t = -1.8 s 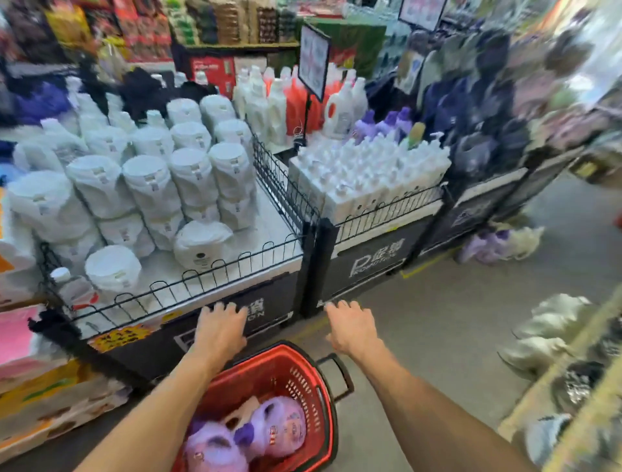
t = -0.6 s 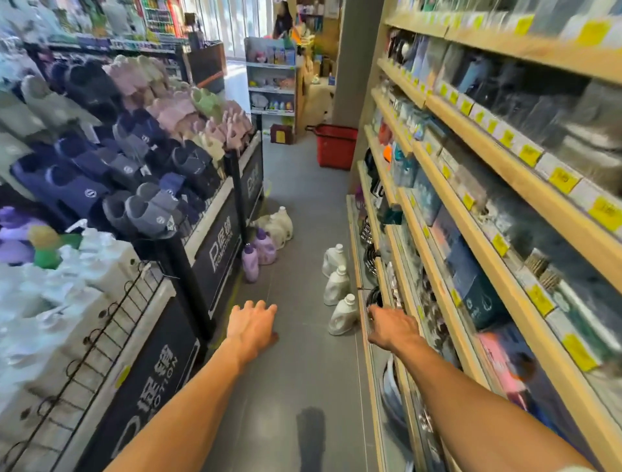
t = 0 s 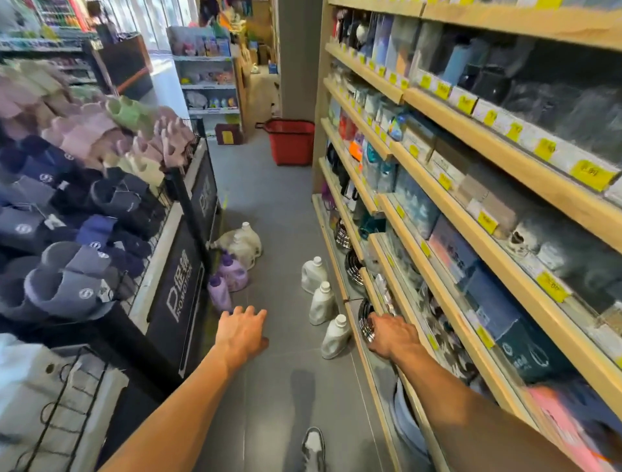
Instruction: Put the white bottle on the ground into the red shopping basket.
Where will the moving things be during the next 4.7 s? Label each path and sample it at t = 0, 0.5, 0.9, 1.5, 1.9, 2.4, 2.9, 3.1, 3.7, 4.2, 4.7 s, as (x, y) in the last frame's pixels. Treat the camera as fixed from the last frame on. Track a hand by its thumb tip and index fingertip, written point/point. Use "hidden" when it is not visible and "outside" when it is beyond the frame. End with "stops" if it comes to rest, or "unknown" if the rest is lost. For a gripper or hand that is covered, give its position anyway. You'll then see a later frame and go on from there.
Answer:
white detergent bottle: (322, 305) (322, 305) (322, 305) (322, 305) (322, 302) (314, 299) (284, 227) (266, 196) (192, 223) (148, 384) outside
left hand: (267, 334)/(262, 313) (275, 275)/(272, 264) (283, 255)/(282, 248) (299, 281)/(298, 277) (321, 305)/(313, 294) (309, 299)/(307, 289) (285, 226)/(277, 215) (269, 193)/(257, 185) (203, 208)/(162, 201) (165, 357)/(68, 411) outside
right hand: (369, 339)/(372, 318) (353, 284)/(357, 273) (346, 267)/(349, 262) (341, 280)/(338, 273) (330, 299)/(324, 286) (319, 298)/(316, 285) (294, 224)/(290, 213) (280, 195)/(271, 185) (213, 207)/(177, 199) (169, 345)/(82, 376) outside

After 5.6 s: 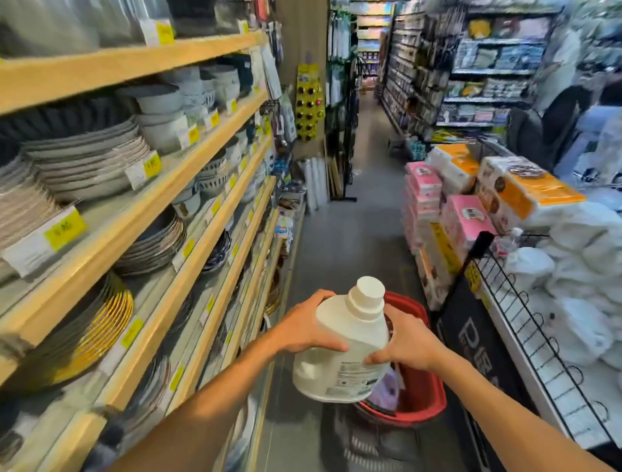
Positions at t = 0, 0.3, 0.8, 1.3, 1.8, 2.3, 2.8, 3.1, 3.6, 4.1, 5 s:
white detergent bottle: (342, 346) (327, 292) (357, 240) (392, 270) (390, 306) (387, 336) (381, 344) (378, 345) (378, 345) (378, 345) hidden
left hand: (346, 346)/(338, 296) (330, 287)/(328, 253) (360, 234)/(368, 215) (384, 258)/(408, 253) (388, 286)/(410, 293) (385, 320)/(405, 325) (395, 332)/(403, 332) (402, 327)/(412, 327) (404, 293)/(414, 295) (442, 310)/(455, 316) outside
right hand: (363, 361)/(365, 313) (344, 302)/(351, 269) (369, 247)/(381, 229) (388, 270)/(413, 274) (386, 297)/(408, 312) (384, 330)/(399, 344) (391, 346)/(400, 358) (396, 342)/(406, 352) (408, 330)/(416, 340) (411, 361)/(419, 376) outside

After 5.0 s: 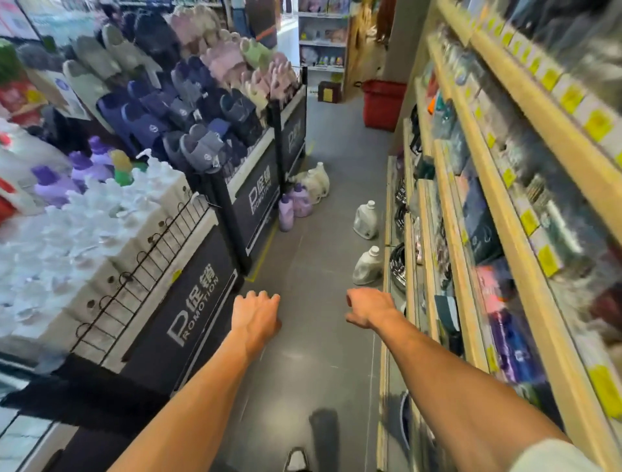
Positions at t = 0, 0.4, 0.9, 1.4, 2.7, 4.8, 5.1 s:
white detergent bottle: (367, 267) (367, 267) (367, 267) (367, 267) (367, 267) (354, 145) (335, 121)
left hand: (278, 314)/(274, 298) (316, 246)/(312, 236) (342, 205)/(340, 197) (346, 192)/(342, 188) (362, 256)/(357, 254) (347, 128)/(344, 126) (337, 100)/(333, 88)
right hand: (352, 313)/(353, 302) (365, 274)/(371, 269) (379, 226)/(388, 224) (379, 203)/(384, 201) (384, 246)/(377, 244) (358, 137)/(359, 132) (349, 111)/(347, 103)

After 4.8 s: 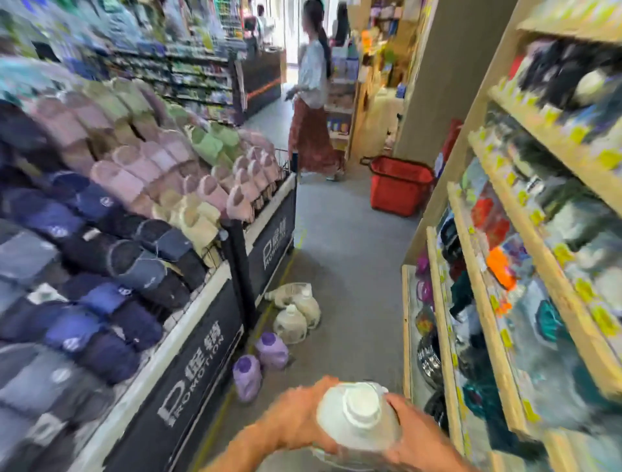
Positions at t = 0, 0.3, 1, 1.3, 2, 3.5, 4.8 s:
white detergent bottle: (357, 423) (311, 406) outside hidden hidden hidden hidden
left hand: (341, 455)/(334, 418) (309, 426)/(305, 349) outside unknown
right hand: (368, 458)/(371, 403) (348, 438)/(343, 377) outside unknown

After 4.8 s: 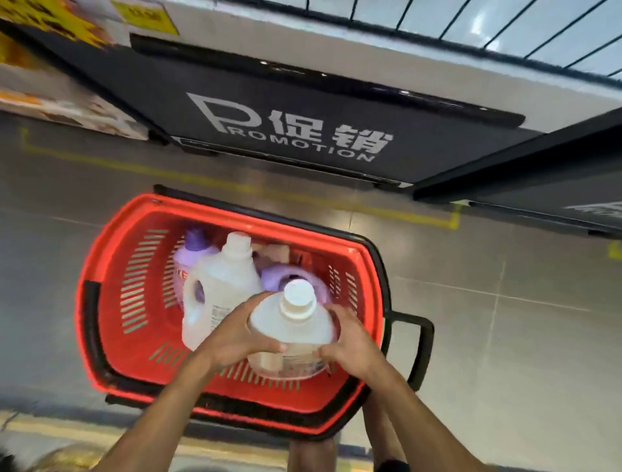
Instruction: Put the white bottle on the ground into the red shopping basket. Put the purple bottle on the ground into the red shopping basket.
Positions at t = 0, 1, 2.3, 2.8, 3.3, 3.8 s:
white detergent bottle: (291, 331) (308, 452) hidden hidden hidden hidden
left hand: (283, 341)/(278, 299) outside/(246, 435) unknown
right hand: (320, 346)/(325, 310) (441, 468)/(432, 405) unknown

